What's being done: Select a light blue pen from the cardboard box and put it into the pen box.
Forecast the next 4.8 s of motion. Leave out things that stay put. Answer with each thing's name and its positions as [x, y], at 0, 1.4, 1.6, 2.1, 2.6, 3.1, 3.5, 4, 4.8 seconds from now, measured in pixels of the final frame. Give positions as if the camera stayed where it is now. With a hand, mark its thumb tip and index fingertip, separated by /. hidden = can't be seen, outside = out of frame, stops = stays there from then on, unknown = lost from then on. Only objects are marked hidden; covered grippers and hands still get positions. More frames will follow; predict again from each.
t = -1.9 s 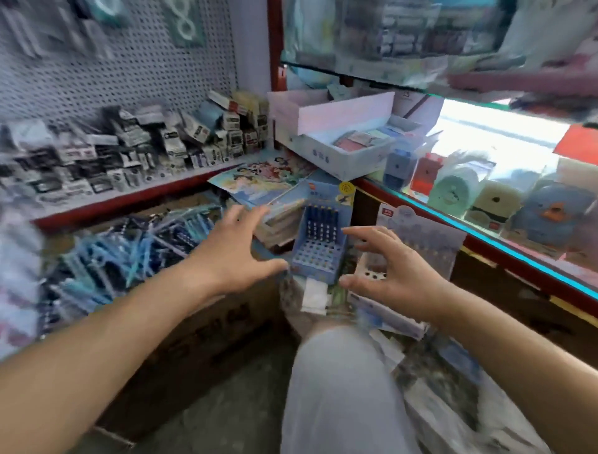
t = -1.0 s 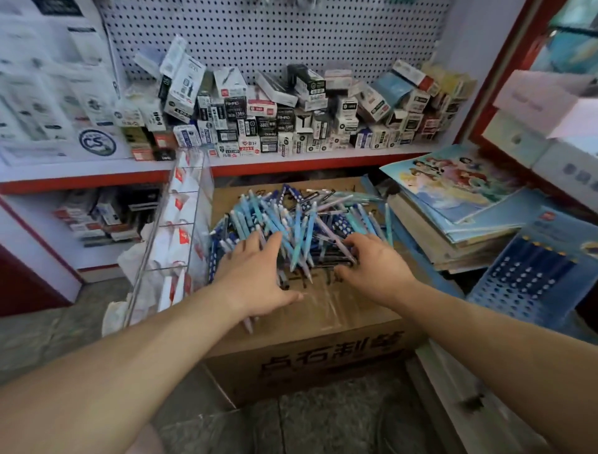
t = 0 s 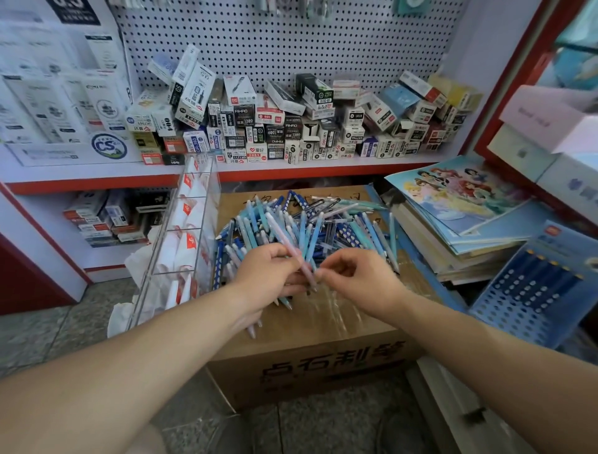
pink pen: [291, 248] [321, 241] [326, 242] [335, 253] [326, 249] [314, 249] [316, 250] [316, 248] [312, 245]
bunch of pastel pens: hidden [326, 242] [331, 245] [338, 258] [329, 252] [320, 251] stops
light blue pen: hidden hidden hidden hidden hidden [375, 227] [374, 232] [365, 223] [330, 248]
left hand: [303, 260]/[308, 258] [335, 256]/[337, 254] [338, 258]/[338, 250] [345, 269]/[346, 260] [337, 262]/[341, 255] [333, 262]/[332, 252] [335, 266]/[333, 252] [335, 263]/[336, 252] [335, 261]/[330, 249]
right hand: [316, 273]/[319, 271] [340, 265]/[350, 268] [337, 283]/[347, 282] [387, 263]/[396, 257] [352, 268]/[353, 261] [341, 264]/[345, 261] [373, 249]/[386, 247] [378, 245]/[378, 238] [381, 239]/[382, 240]

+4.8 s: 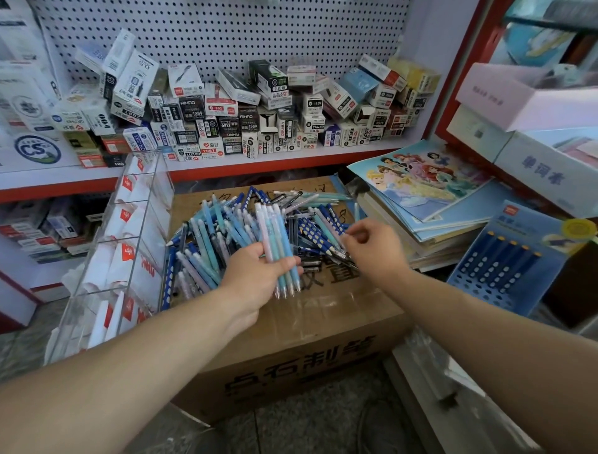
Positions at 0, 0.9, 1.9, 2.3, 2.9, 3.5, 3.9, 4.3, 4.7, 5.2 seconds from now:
pink pen: [266, 245] [283, 246] outside outside outside outside outside outside outside outside
bunch of pastel pens: [278, 251] [293, 250] outside outside outside outside outside outside outside outside
mint green pen: [357, 212] [364, 220] outside outside outside outside outside outside stops
light blue pen: [286, 247] [304, 249] outside outside outside outside outside outside outside outside
left hand: [293, 260]/[289, 247] [305, 267]/[301, 246] outside outside outside outside outside outside outside outside
right hand: [343, 232]/[345, 233] [366, 249]/[369, 241] outside outside outside outside outside outside outside outside

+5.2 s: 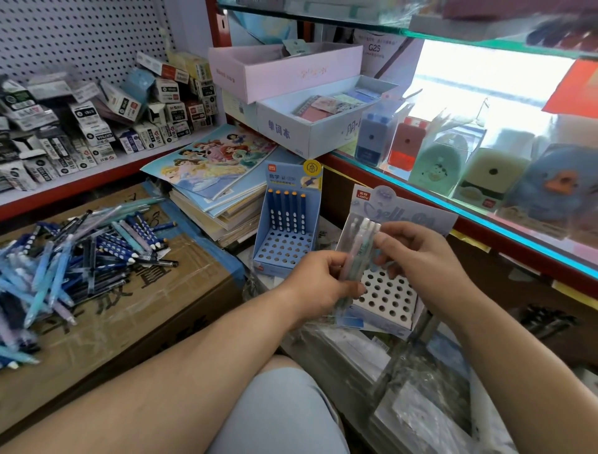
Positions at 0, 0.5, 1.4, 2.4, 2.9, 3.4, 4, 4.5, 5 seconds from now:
pink pen: [353, 253] [346, 249] [349, 248] [365, 251] [368, 252] [384, 260] [427, 259] [412, 265] [418, 253]
mint green pen: [367, 251] [406, 247] [398, 256] [411, 256] stops
pale pastel pen: hidden hidden [357, 245] [422, 254] [418, 255] [416, 256] [414, 257] [414, 257] hidden
left hand: [364, 288]/[366, 269] [356, 287]/[359, 264] [359, 286]/[361, 261] [363, 286]/[362, 264] [358, 282]/[353, 267] [366, 287]/[363, 275] [345, 287]/[338, 254] [346, 292]/[338, 257] [321, 272]/[310, 253]
right hand: [378, 235]/[374, 231] [411, 233]/[414, 221] [393, 247]/[396, 239] [422, 241]/[421, 233] [406, 250]/[413, 236] [387, 260]/[391, 252] [426, 250]/[422, 243] [410, 257]/[420, 249] [370, 277]/[378, 258]

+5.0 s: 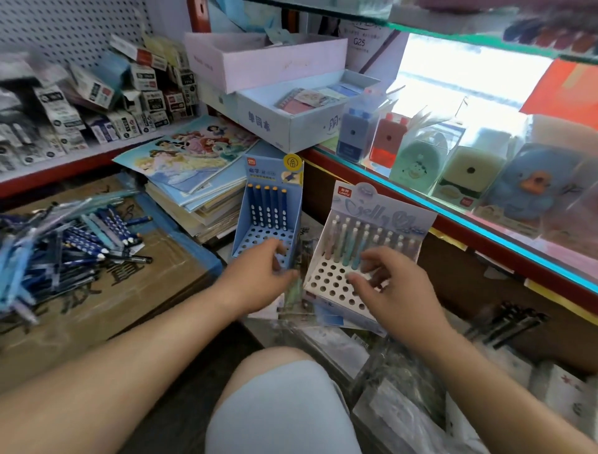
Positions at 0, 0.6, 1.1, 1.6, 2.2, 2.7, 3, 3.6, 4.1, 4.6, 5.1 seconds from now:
left hand: [299, 269]/[288, 250] [30, 323]/outside outside outside outside outside outside outside outside outside outside
right hand: [348, 275]/[356, 255] [66, 337]/[38, 231] [18, 303]/[25, 234] outside/[12, 274] outside outside/[13, 298] [0, 321]/[26, 296] outside outside/[9, 263] outside outside

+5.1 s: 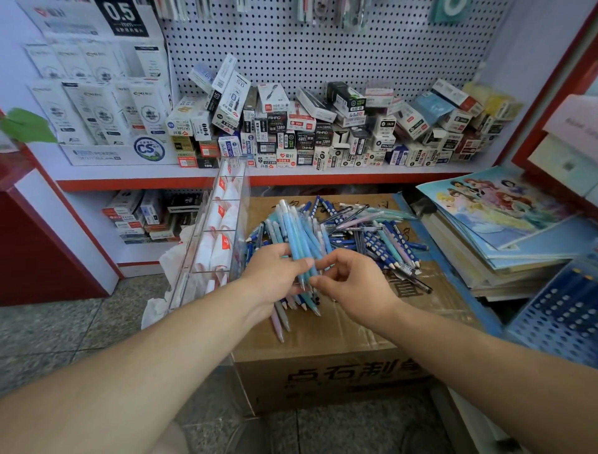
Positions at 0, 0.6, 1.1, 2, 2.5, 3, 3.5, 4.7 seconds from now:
bunch of light blue pens: [296, 242] [290, 247] [292, 245] [288, 247] [293, 248] [345, 243] [515, 283] outside
light blue pen: [318, 252] [315, 246] [304, 244] hidden hidden hidden hidden hidden
light blue pen: hidden [329, 240] [329, 240] [329, 240] [331, 247] [394, 224] outside outside
left hand: [310, 263]/[312, 255] [307, 269]/[301, 263] [307, 261]/[307, 254] [306, 266]/[302, 259] [310, 267]/[304, 258] [361, 261]/[354, 252] [528, 319]/[523, 303] outside
right hand: [310, 278]/[316, 274] [328, 266]/[334, 262] [312, 276]/[318, 277] [312, 268]/[319, 271] [327, 266]/[339, 259] [385, 249]/[390, 244] outside outside

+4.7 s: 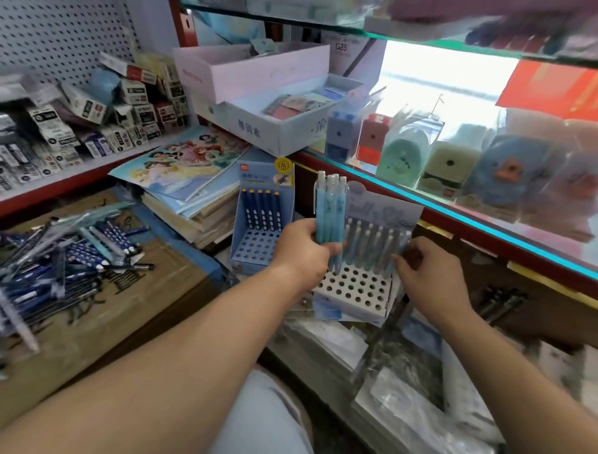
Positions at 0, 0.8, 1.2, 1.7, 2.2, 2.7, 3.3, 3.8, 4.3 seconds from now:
bunch of light blue pens: [331, 219] [327, 226] [328, 226] [330, 226] [323, 234] [303, 221] [295, 230] [304, 230] [301, 236]
light blue pen: hidden hidden hidden hidden [333, 234] [341, 231] [321, 240] stops
light blue pen: hidden hidden hidden hidden hidden hidden hidden [311, 226] [339, 236]
left hand: [338, 244]/[336, 228] [335, 252]/[334, 236] [337, 253]/[335, 236] [339, 254]/[338, 237] [333, 260]/[333, 244] [313, 252]/[314, 238] [304, 255]/[303, 241] [312, 262]/[311, 244] [309, 271]/[310, 254]
right hand: [395, 255]/[398, 251] [399, 248]/[400, 248] [396, 248]/[399, 252] [393, 237]/[402, 233] [396, 238]/[405, 232] [349, 207]/[351, 201] [325, 227]/[328, 219] [329, 213]/[327, 211] [344, 216]/[342, 206]

